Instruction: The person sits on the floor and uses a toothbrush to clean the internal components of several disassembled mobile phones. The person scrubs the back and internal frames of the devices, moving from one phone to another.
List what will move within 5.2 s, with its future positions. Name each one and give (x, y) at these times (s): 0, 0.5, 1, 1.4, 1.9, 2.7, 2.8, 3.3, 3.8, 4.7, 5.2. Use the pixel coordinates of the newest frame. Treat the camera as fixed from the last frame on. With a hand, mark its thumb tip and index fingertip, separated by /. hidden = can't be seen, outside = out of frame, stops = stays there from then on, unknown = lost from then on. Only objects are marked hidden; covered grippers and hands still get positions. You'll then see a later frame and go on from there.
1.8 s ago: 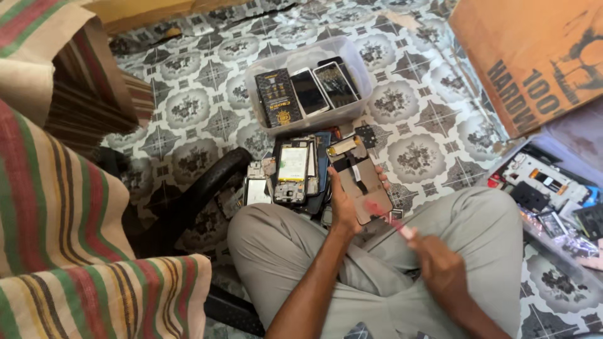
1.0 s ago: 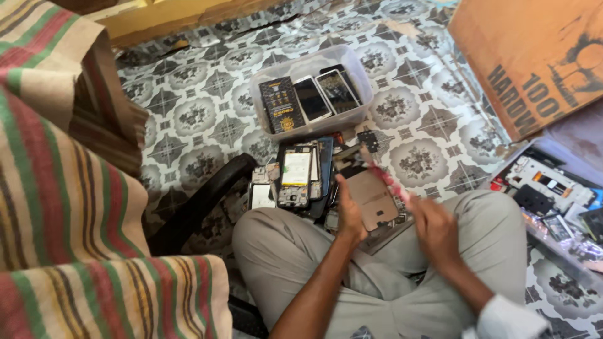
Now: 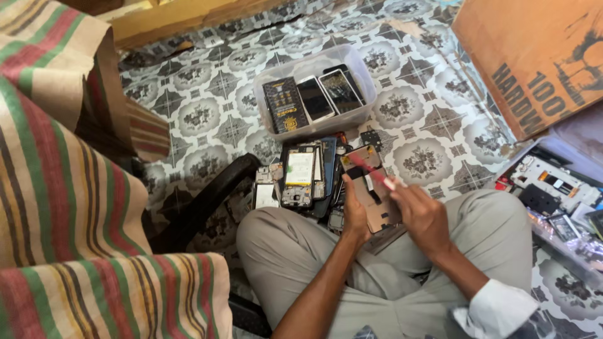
pink toothbrush: (384, 181) (400, 177) (399, 236) (397, 233) (424, 218) (586, 200) outside (546, 165) outside (416, 213) (403, 219)
copper-backed phone screen with flex cable: (373, 190) (371, 196) (357, 182) (356, 183) (343, 177) (320, 181) (323, 178) (327, 174) (312, 173) stops
white phone frame with orange connector: (556, 185) (556, 185) (556, 185) (556, 185) (556, 185) (556, 185) (556, 185) (539, 172) (549, 154) (366, 172) (355, 171)
left hand: (342, 178)/(381, 174) (341, 175)/(384, 176) (324, 170)/(368, 165) (324, 170)/(369, 167) (325, 164)/(338, 157) (306, 166)/(281, 159) (308, 168)/(282, 159) (313, 162)/(296, 153) (330, 159)/(331, 152) (335, 160)/(377, 153) (322, 161)/(361, 144)
right hand: (396, 196)/(397, 186) (410, 187)/(410, 178) (421, 251)/(417, 238) (410, 245)/(408, 233) (430, 236)/(432, 226) (555, 209)/(553, 220) (590, 192)/(588, 197) (543, 175)/(548, 167) (567, 144)/(572, 145) (426, 232)/(424, 209) (419, 243)/(409, 236)

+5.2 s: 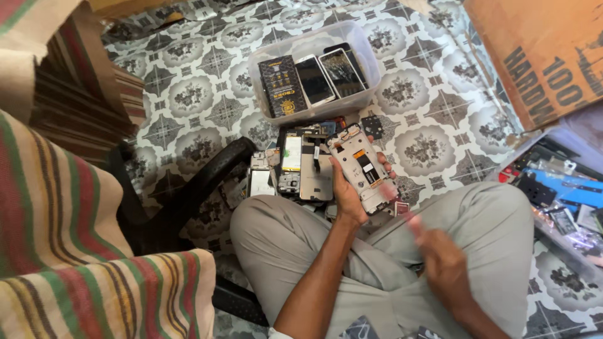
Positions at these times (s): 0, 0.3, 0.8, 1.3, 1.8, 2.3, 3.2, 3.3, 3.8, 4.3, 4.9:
pink toothbrush: (411, 219) (396, 236) (402, 233) (403, 227) (407, 218) (411, 210) (399, 221) (410, 207) (394, 217) (398, 230) (397, 222)
white phone frame with orange connector: (364, 169) (361, 170) (360, 170) (364, 172) (369, 174) (370, 175) (373, 176) (374, 177) (374, 174) (372, 173) (376, 175)
left hand: (327, 157)/(369, 139) (326, 156)/(369, 139) (325, 158)/(366, 138) (329, 160)/(370, 140) (335, 161)/(377, 143) (336, 162)/(379, 145) (340, 161)/(384, 145) (340, 161)/(384, 146) (338, 161)/(383, 145) (343, 161)/(379, 146) (348, 162)/(383, 149)
right hand: (427, 244)/(417, 238) (415, 259)/(401, 236) (425, 256)/(410, 232) (425, 252)/(410, 229) (427, 244)/(411, 220) (426, 231)/(412, 211) (415, 243)/(404, 222) (428, 231)/(415, 208) (411, 242)/(400, 215) (416, 260)/(405, 233) (411, 249)/(403, 222)

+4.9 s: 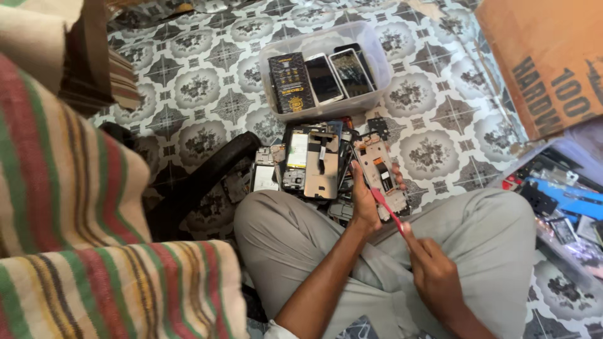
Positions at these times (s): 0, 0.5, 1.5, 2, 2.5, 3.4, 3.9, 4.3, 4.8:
pink toothbrush: (399, 224) (412, 172) (421, 174) (399, 186) (417, 177) (414, 186) (419, 184) (392, 194) (403, 188)
white phone frame with orange connector: (382, 176) (393, 188) (395, 188) (399, 188) (399, 189) (398, 185) (398, 189) (395, 183) (395, 185)
left hand: (352, 163)/(387, 151) (364, 173)/(400, 165) (364, 174)/(399, 164) (374, 180)/(395, 173) (370, 175)/(403, 172) (375, 174)/(404, 175) (369, 174)/(405, 173) (372, 171)/(405, 172) (372, 171)/(411, 177)
right hand: (412, 251)/(405, 224) (421, 195)/(416, 178) (427, 196)/(427, 174) (409, 206)/(408, 185) (426, 201)/(427, 179) (423, 208)/(418, 188) (427, 201)/(422, 200) (405, 216)/(402, 196) (419, 210)/(417, 188)

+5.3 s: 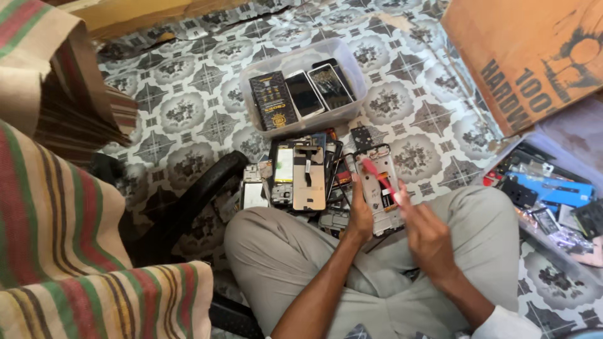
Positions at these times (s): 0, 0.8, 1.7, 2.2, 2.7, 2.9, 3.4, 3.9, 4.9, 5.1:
pink toothbrush: (393, 191) (401, 189) (402, 195) (418, 227) (402, 225) (385, 230) (384, 231) (387, 237) (392, 247) (400, 239)
white phone frame with orange connector: (380, 189) (372, 188) (371, 187) (363, 180) (359, 183) (357, 180) (359, 181) (356, 181) stops
left hand: (355, 178)/(391, 179) (342, 175)/(377, 171) (337, 173)/(379, 170) (329, 170)/(378, 168) (323, 174)/(365, 163) (323, 173)/(366, 162) (326, 174)/(368, 161) (324, 172)/(364, 157) (313, 174)/(349, 151) (313, 174)/(349, 151)
right hand: (406, 214)/(404, 194) (410, 212)/(410, 189) (411, 216)/(411, 194) (428, 252)/(426, 229) (415, 244)/(408, 224) (411, 245)/(397, 225) (409, 246)/(398, 228) (409, 253)/(401, 239) (418, 260)/(404, 243) (414, 263)/(404, 247)

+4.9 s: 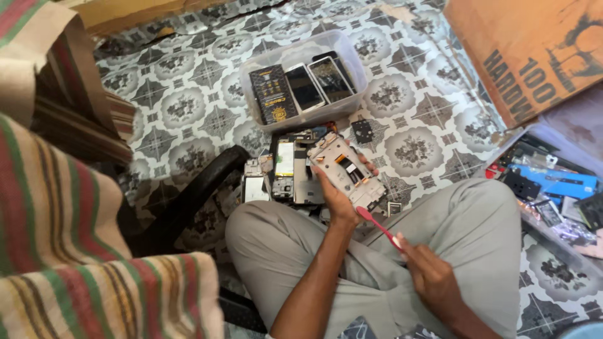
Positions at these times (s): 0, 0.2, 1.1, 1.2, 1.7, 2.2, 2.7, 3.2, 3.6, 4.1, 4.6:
pink toothbrush: (392, 238) (400, 230) (405, 215) (398, 223) (384, 218) (383, 215) (413, 216) (414, 218) (402, 191) (386, 177) (385, 191)
white phone frame with orange connector: (349, 172) (353, 172) (349, 173) (351, 172) (356, 171) (362, 174) (359, 173) (366, 175) (367, 176) (372, 179) (372, 175)
left hand: (313, 165)/(350, 142) (314, 165)/(350, 142) (311, 166)/(349, 141) (314, 165)/(351, 141) (320, 163)/(361, 141) (326, 164)/(368, 144) (325, 164)/(364, 144) (330, 165)/(376, 155) (334, 166)/(371, 155) (344, 168)/(374, 158) (341, 165)/(387, 161)
right hand: (418, 251)/(405, 234) (414, 254)/(404, 238) (417, 236)/(412, 216) (410, 243)/(405, 224) (404, 236)/(397, 213) (405, 231)/(399, 217) (423, 234)/(421, 213) (421, 236)/(420, 214) (412, 212)/(411, 192) (395, 199)/(394, 179) (395, 212)/(393, 195)

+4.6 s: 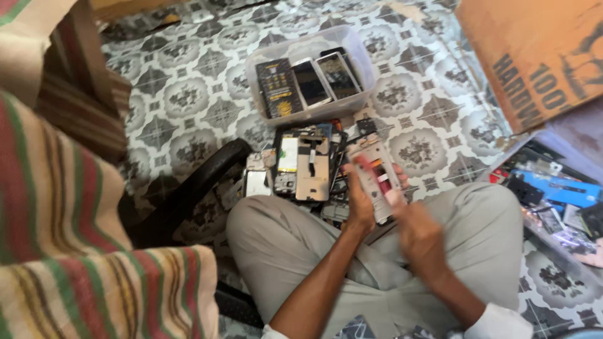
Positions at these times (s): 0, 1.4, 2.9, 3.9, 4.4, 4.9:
pink toothbrush: (389, 193) (375, 185) (388, 217) (402, 243) (403, 235) (403, 233)
white phone frame with orange connector: (376, 177) (378, 178) (366, 174) (351, 177) stops
left hand: (344, 166)/(391, 163) (347, 168)/(391, 166) (347, 164)/(376, 166) (323, 166)/(351, 160) (321, 166)/(349, 151) (321, 166)/(349, 150)
right hand: (398, 214)/(396, 197) (391, 197)/(386, 179) (402, 241)/(399, 217) (412, 265)/(410, 243) (418, 254)/(414, 233) (420, 249)/(416, 231)

